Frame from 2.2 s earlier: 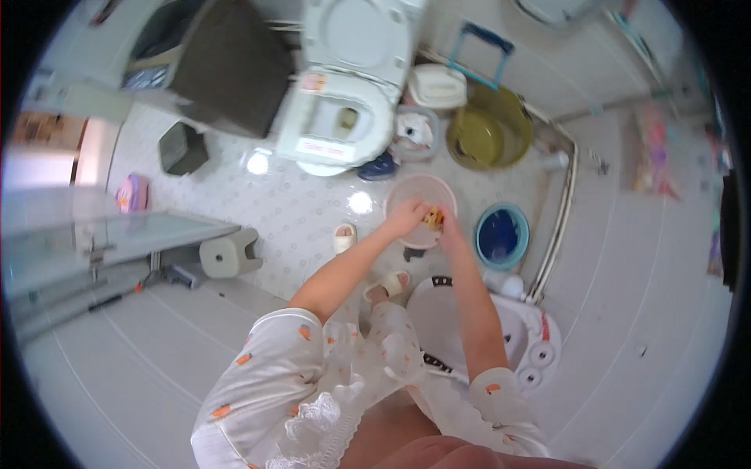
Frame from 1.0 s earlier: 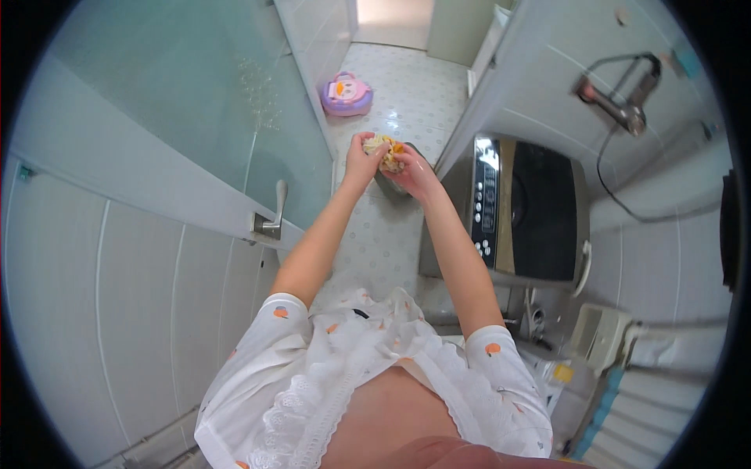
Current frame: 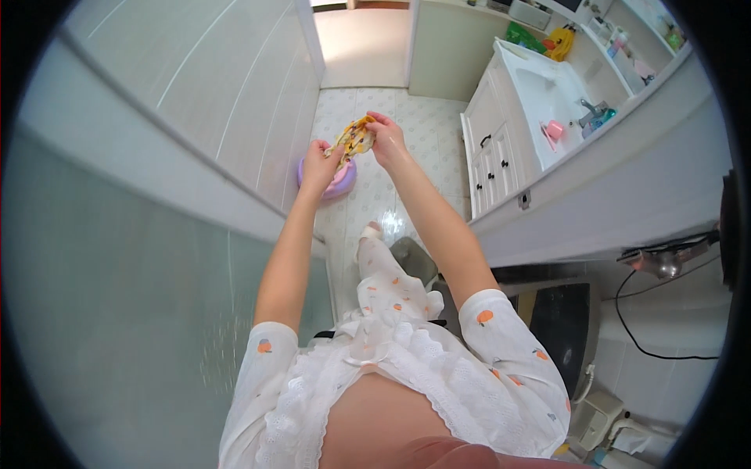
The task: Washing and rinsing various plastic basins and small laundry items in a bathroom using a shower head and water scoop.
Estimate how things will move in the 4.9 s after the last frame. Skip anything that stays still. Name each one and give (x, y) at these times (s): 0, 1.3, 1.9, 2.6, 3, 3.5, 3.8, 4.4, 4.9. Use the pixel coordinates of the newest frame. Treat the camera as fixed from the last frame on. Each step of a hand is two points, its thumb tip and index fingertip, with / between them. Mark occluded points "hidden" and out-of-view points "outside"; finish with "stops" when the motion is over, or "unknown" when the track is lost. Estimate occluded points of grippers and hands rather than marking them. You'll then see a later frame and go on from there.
yellow and cream patterned socks: (354, 137) (514, 46) (523, 58) (534, 52) stops
small pink cup: (554, 129) (554, 129) (555, 128) (557, 128) (560, 131) (568, 115) (568, 115) (561, 124) (549, 113)
small pink toothbrush: (548, 140) (548, 140) (548, 140) (548, 140) (548, 140) (548, 140) (548, 140) (545, 135) (547, 124)
chrome faucet lever: (589, 106) (589, 106) (589, 106) (603, 112) stops
left hand: (342, 147)/(330, 149) (504, 66)/(501, 65) (499, 69)/(501, 65) (547, 130)/(550, 124) (552, 138)/(563, 127) (564, 123)/(569, 111) (562, 123)/(568, 111) (569, 123)/(562, 127) (556, 101)/(550, 110)
right hand: (366, 123)/(367, 111) (529, 97)/(526, 98) (555, 138)/(553, 140) (602, 128)/(595, 126) (598, 116)/(592, 117) (601, 116)/(598, 118) (601, 115)/(597, 117) (551, 146)/(552, 149) (555, 124)/(548, 126)

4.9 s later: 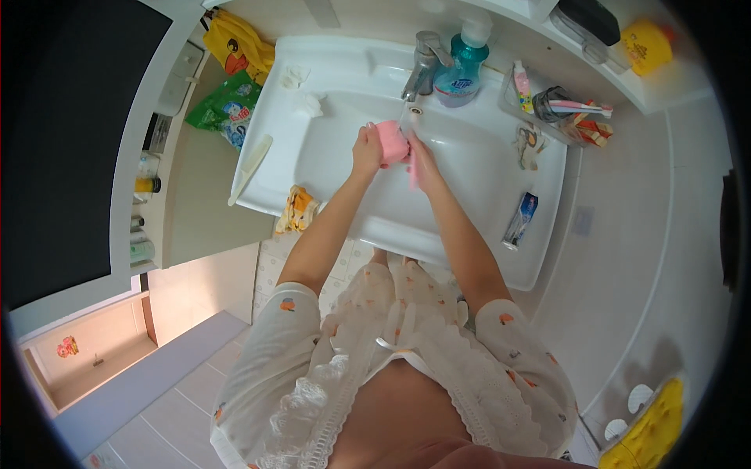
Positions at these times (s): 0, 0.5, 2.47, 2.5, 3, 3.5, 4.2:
small pink cup: (391, 142) (401, 146) (381, 143) (377, 144) (391, 144) (387, 159) (469, 150)
small pink toothbrush: (413, 168) (410, 163) (403, 165) (400, 165) (457, 101) (478, 139) (490, 135)
left hand: (375, 122)/(381, 130) (414, 132)/(393, 131) (381, 127)/(384, 139) (377, 131)/(382, 144) (387, 114)/(393, 136) (395, 162)/(367, 139) (471, 175)/(462, 127)
right hand: (410, 137)/(405, 145) (419, 130)/(404, 133) (400, 118)/(391, 128) (394, 118)/(386, 129) (446, 85)/(444, 92) (465, 107)/(467, 110) (505, 127)/(499, 112)

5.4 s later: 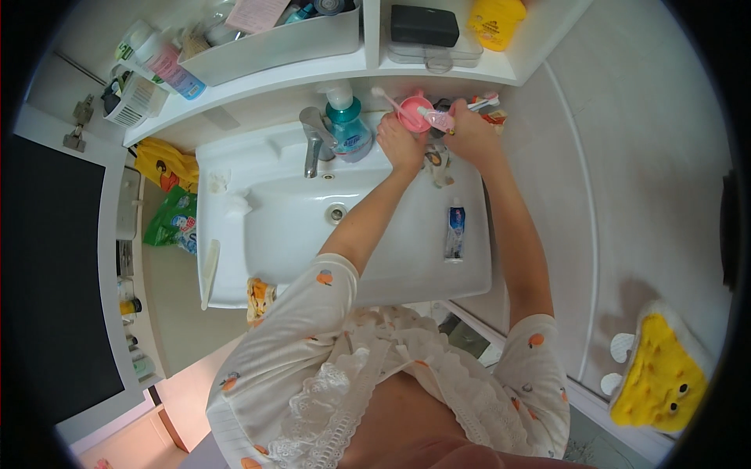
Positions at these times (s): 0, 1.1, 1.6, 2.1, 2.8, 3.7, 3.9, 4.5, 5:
yellow and cream patterned socks: (259, 299) (245, 316) (306, 226) (329, 184) (315, 195) (305, 214) (301, 217) (306, 221) (313, 221)
small pink toothbrush: (394, 104) (382, 124) stops
left hand: (425, 127)/(394, 111) (277, 269)/(261, 263) (296, 206)/(300, 208) (325, 171)/(326, 167) (324, 200)/(318, 188) (310, 215)/(302, 222) (296, 221)/(288, 229) (302, 230)/(295, 221) (314, 223)/(308, 216)
right hand: (448, 131)/(452, 112) (277, 231)/(265, 223) (340, 127)/(334, 148) (331, 115)/(335, 129) (330, 181)/(318, 192) (313, 189)/(306, 189) (308, 191)/(306, 198) (320, 194)/(309, 197) (323, 198)/(319, 206)

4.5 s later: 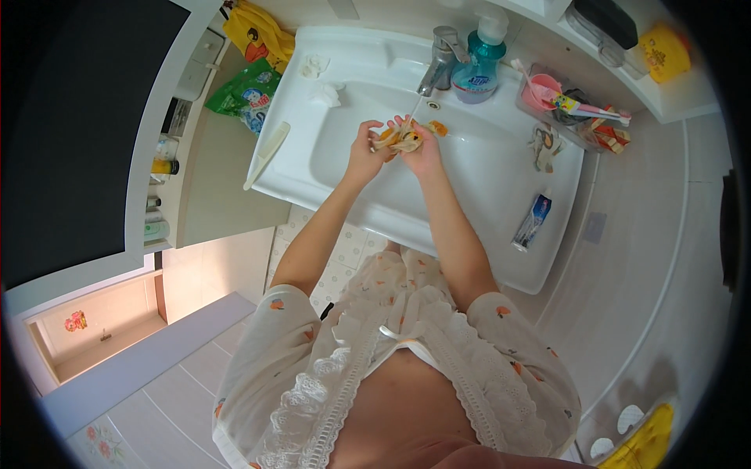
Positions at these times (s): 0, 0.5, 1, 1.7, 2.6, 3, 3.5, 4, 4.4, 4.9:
yellow and cream patterned socks: (399, 138) (405, 141) (408, 139) (411, 136) (425, 119) (417, 119) (389, 138) (413, 143) (417, 132) (403, 131)
left hand: (387, 146)/(383, 135) (401, 145)/(397, 135) (418, 132)/(411, 141) (418, 144)/(400, 138) (427, 113)/(426, 118) (415, 119)/(408, 126) (384, 124)/(378, 125) (413, 131)/(405, 127) (416, 124)/(408, 116) (389, 127)/(384, 117)
right hand: (419, 118)/(406, 117) (419, 124)/(410, 131) (421, 130)/(413, 132) (420, 123)/(405, 119) (467, 66)/(455, 73) (456, 92)/(447, 99) (396, 149)/(401, 139) (422, 121)/(424, 117) (468, 53)/(459, 63) (408, 125)/(407, 119)

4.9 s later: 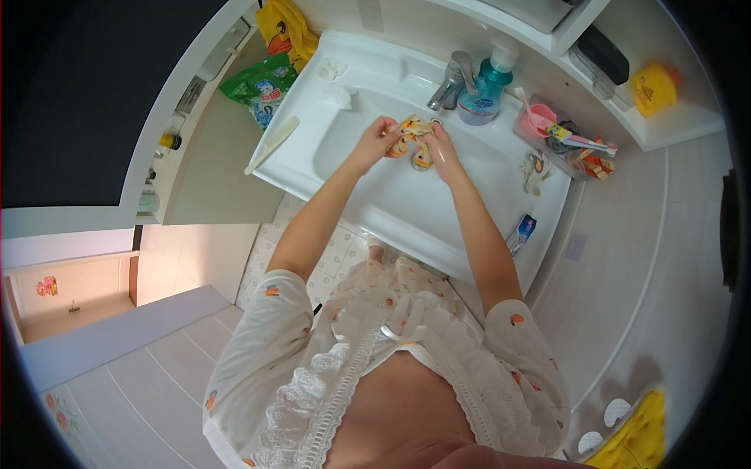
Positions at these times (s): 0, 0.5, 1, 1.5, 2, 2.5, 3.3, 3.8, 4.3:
yellow and cream patterned socks: (412, 140) (393, 156) (423, 128) (427, 128) (407, 154) (201, 243) (113, 261) (88, 228) (80, 176)
left hand: (401, 133)/(397, 124) (418, 148)/(415, 143) (409, 132)/(406, 130) (415, 126)/(410, 120) (392, 142)/(387, 135) (213, 253)/(199, 253) (110, 273)/(112, 273) (86, 240)/(89, 239) (78, 175)/(80, 173)
right hand: (418, 135)/(417, 130) (422, 144)/(408, 128) (422, 135)/(428, 137) (405, 144)/(421, 148) (414, 151)/(407, 163) (194, 250)/(199, 241) (113, 256)/(114, 254) (84, 218)/(87, 219) (76, 171)/(76, 169)

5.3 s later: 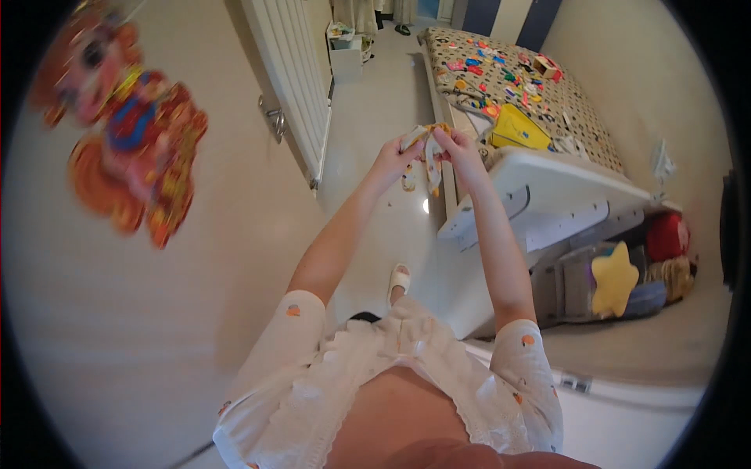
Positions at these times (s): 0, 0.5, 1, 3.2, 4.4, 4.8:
yellow and cream patterned socks: (424, 152) (374, 49) (397, 11) outside outside outside
left hand: (424, 146)/(423, 142) (371, 44)/(380, 50) (399, 9)/(399, 9) outside outside outside
right hand: (441, 129)/(432, 135) (396, 35)/(390, 34) (405, 5)/(409, 6) outside outside outside

